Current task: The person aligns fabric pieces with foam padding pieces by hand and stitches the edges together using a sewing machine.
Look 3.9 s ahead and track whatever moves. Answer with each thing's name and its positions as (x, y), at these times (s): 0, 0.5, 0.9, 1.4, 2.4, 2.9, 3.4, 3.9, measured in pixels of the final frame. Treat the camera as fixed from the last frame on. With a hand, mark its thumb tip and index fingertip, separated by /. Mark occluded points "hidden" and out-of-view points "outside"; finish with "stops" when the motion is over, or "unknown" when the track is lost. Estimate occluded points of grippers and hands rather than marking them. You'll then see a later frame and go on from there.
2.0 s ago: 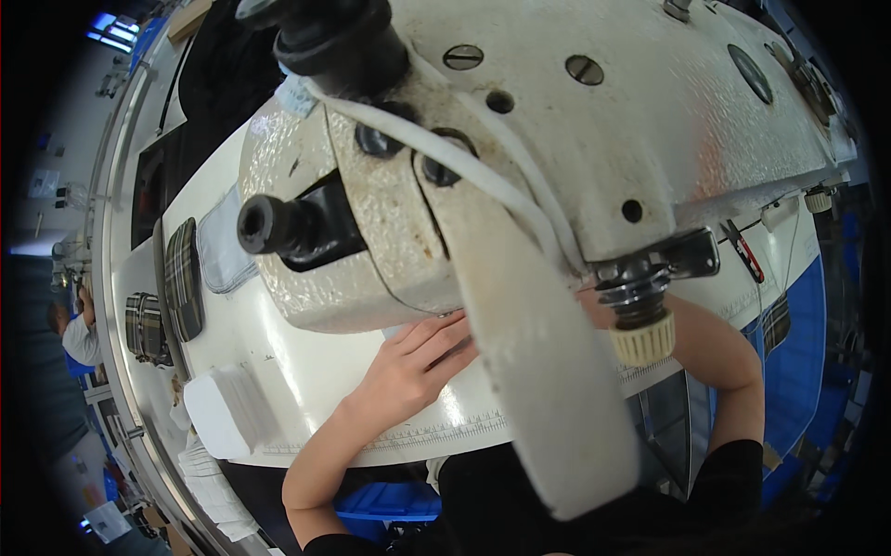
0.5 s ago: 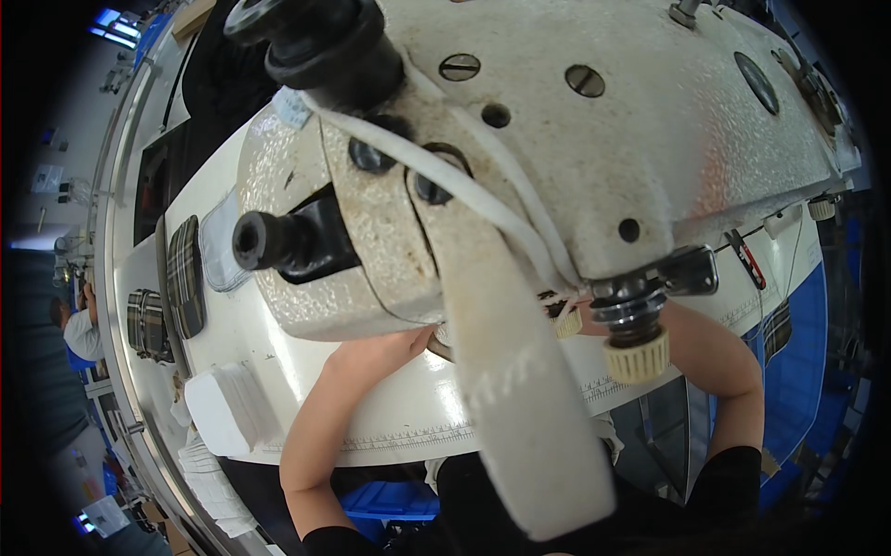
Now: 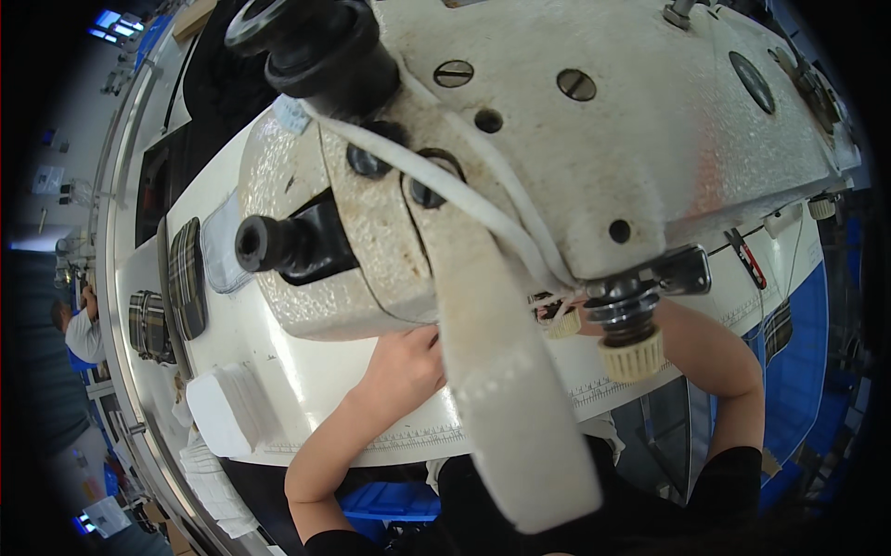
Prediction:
plaid fabric piece with white padding backing: hidden hidden hidden (362, 274) (248, 357) (238, 233) stops
dark plaid fabric piece: hidden hidden hidden hidden (662, 239) (662, 239) (662, 239) (604, 221)
left hand: (450, 340)/(462, 316) (434, 337)/(460, 316) (435, 299)/(439, 284) (458, 296)/(456, 268) (197, 382)/(222, 353) (265, 244)/(256, 204) (269, 250)/(238, 220) (488, 379)/(497, 347)
right hand: (530, 297)/(544, 292) (527, 300)/(538, 294) (528, 295)/(540, 292) (539, 306)/(520, 272) (537, 274)/(530, 265) (538, 278)/(542, 273) (604, 276)/(590, 266) (624, 203)/(621, 192)

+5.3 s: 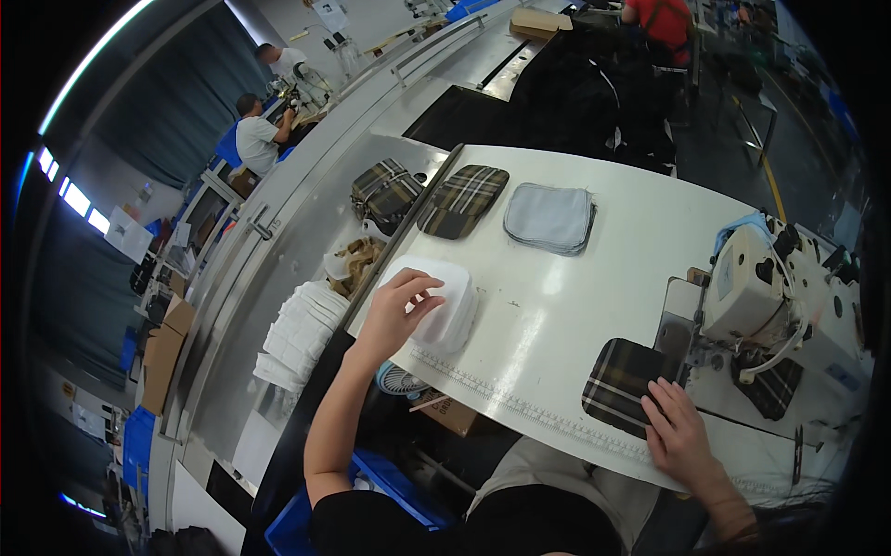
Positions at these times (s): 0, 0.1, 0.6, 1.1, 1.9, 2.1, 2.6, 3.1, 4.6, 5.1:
dark plaid fabric piece: (629, 386) (626, 385) (626, 365) (626, 365) (699, 375) (693, 371) hidden hidden hidden hidden
white foam padding piece: (429, 296) (423, 300) (427, 300) (456, 309) (631, 387) (624, 394) (631, 396) (630, 396) (643, 385) (632, 353)
left hand: (444, 306)/(446, 290) (431, 315)/(433, 299) (423, 305)/(422, 303) (462, 340)/(462, 327) (652, 363)/(652, 355) (641, 370)/(640, 362) (646, 369)/(639, 361) (647, 370)/(637, 360) (642, 384)/(655, 362) (634, 407)/(656, 398)
right hand: (654, 428)/(647, 401) (650, 428)/(645, 401) (488, 372)/(473, 328) (506, 324)/(483, 324) (656, 428)/(656, 398) (649, 430)/(649, 410) (653, 436)/(657, 406) (653, 436)/(659, 404) (671, 407)/(679, 371) (665, 442)/(665, 417)

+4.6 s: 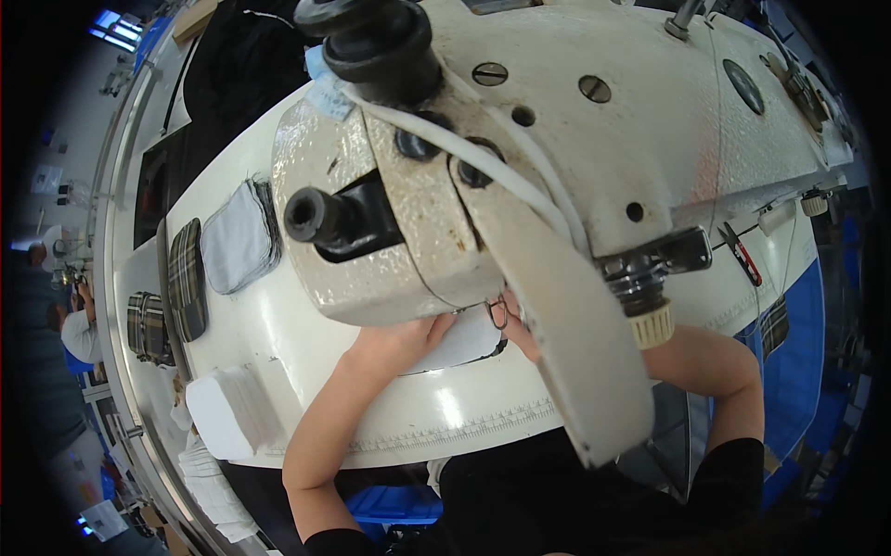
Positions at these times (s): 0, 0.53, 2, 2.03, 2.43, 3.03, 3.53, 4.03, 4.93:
white foam padding piece: (455, 341) (411, 319) (427, 333) (427, 333) (459, 356) (443, 327) (456, 329) (403, 323) (375, 330)
left hand: (463, 325)/(461, 289) (473, 357)/(487, 339) (430, 309)/(440, 277) (429, 309)/(440, 278) (467, 311)/(453, 297) (380, 296)/(380, 281) (427, 322)/(427, 297) (454, 352)/(486, 318) (445, 334)/(452, 322)
right hand: (519, 326)/(493, 289) (542, 366)/(516, 347) (532, 290)/(536, 285) (532, 290)/(536, 286) (537, 289)/(539, 285) (539, 353)/(517, 342) (541, 351)/(524, 338) (537, 305)/(543, 301) (535, 290)/(543, 286)

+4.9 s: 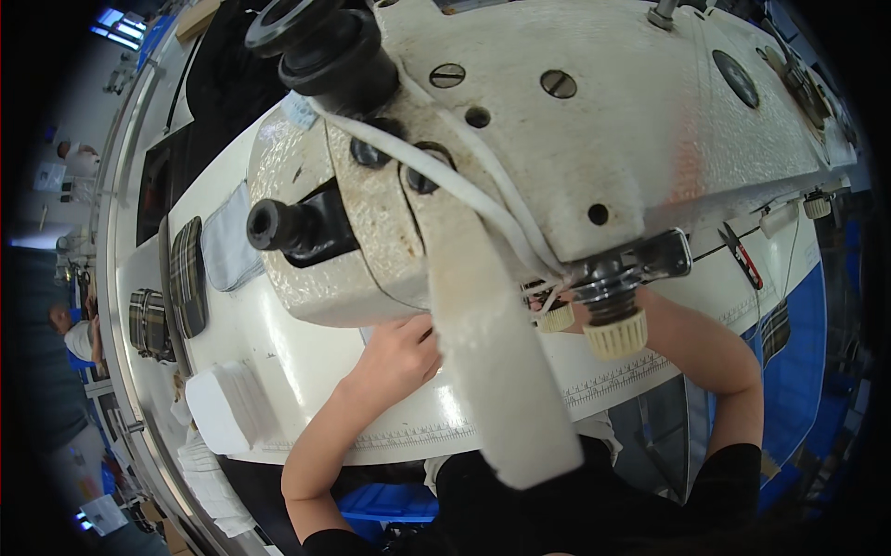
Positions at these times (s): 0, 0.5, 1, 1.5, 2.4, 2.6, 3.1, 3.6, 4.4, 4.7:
white foam padding piece: (369, 332) (380, 332) (391, 332) (399, 319) (415, 293) (388, 282) (295, 250) (240, 230) (245, 235) (233, 240)
dark plaid fabric piece: hidden hidden hidden hidden (660, 238) (660, 238) (660, 238) (660, 238) (638, 217) (634, 213)
left hand: (440, 335)/(446, 324) (424, 303)/(428, 300) (449, 357)/(463, 334) (431, 327)/(441, 300) (396, 258)/(399, 225) (420, 306)/(410, 250) (238, 391)/(251, 362) (257, 253)/(252, 208) (276, 212)/(256, 191) (307, 295)/(276, 258)
right hand: (529, 293)/(537, 289) (526, 294)/(538, 290) (528, 295)/(540, 290) (528, 300)/(538, 295) (544, 289)/(538, 277) (536, 291)/(529, 277) (536, 273)/(514, 258) (553, 270)/(518, 261) (634, 200)/(642, 199) (635, 182)/(633, 159)

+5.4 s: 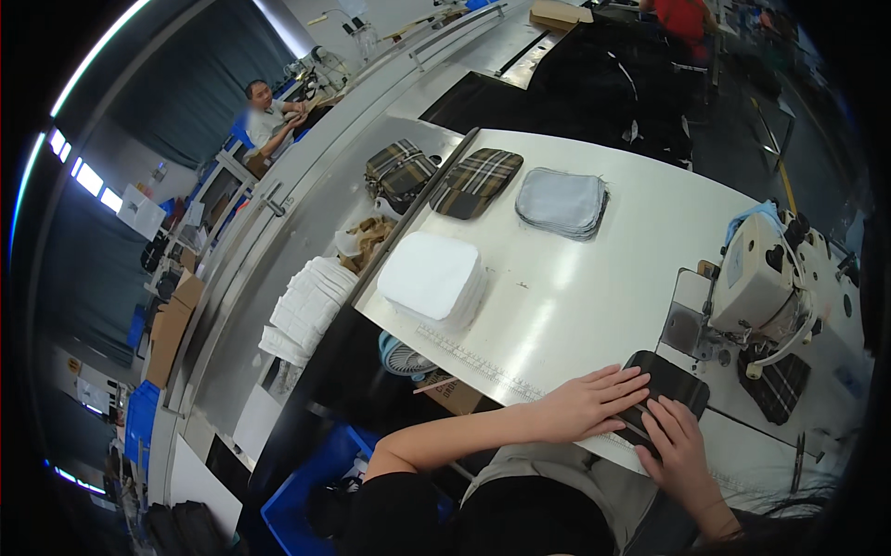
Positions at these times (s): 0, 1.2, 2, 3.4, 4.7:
dark plaid fabric piece: (661, 400) (654, 387) (637, 363) (637, 363) (697, 362)
white foam padding piece: (426, 274) (426, 274) (433, 275) (557, 374) (624, 395)
left hand: (621, 427)/(647, 388) (589, 406)/(620, 373) (435, 297)/(433, 289) (543, 380)/(549, 370) (657, 366)/(655, 356)
right hand: (643, 449)/(649, 420) (639, 447)/(646, 415) (542, 381)/(540, 346) (570, 351)/(549, 354) (649, 434)/(657, 405)

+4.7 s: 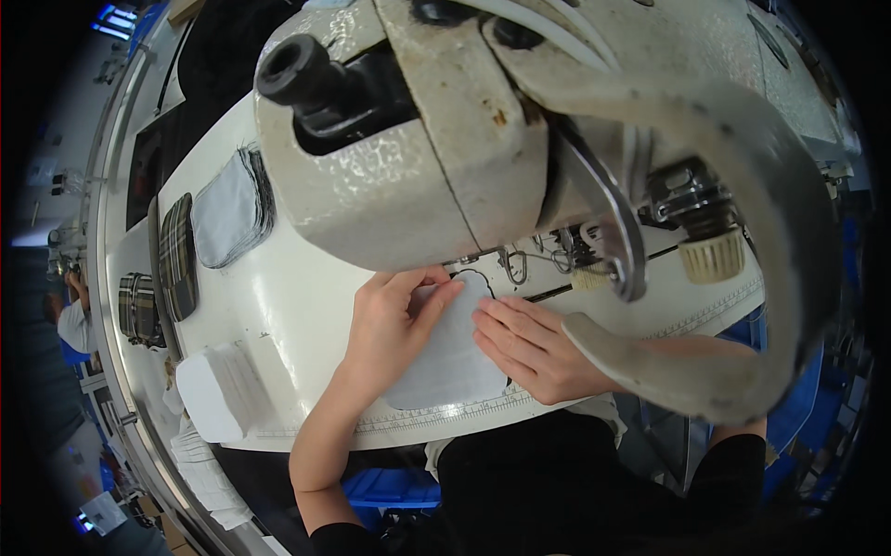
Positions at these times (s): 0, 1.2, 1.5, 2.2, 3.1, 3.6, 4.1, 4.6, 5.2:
dark plaid fabric piece: (482, 279) (507, 327) (504, 321) hidden hidden hidden hidden hidden hidden
white foam padding piece: (445, 347) (464, 322) (463, 319) (418, 295) (402, 295) (417, 300) (431, 306) (462, 316) (437, 293)
left hand: (453, 286)/(442, 276) (455, 295)/(459, 266) (455, 291)/(456, 257) (466, 338)/(483, 312) (452, 339)/(489, 310) (429, 307)/(451, 270) (432, 277)/(450, 246) (468, 282)/(454, 270) (461, 343)/(497, 309)
right hand: (514, 357)/(492, 329) (527, 303)/(511, 278) (528, 298)/(509, 276) (541, 343)/(520, 321) (536, 323)/(514, 301) (537, 275)/(542, 271) (542, 262)/(544, 259) (535, 256)/(538, 258) (535, 268)/(538, 263)

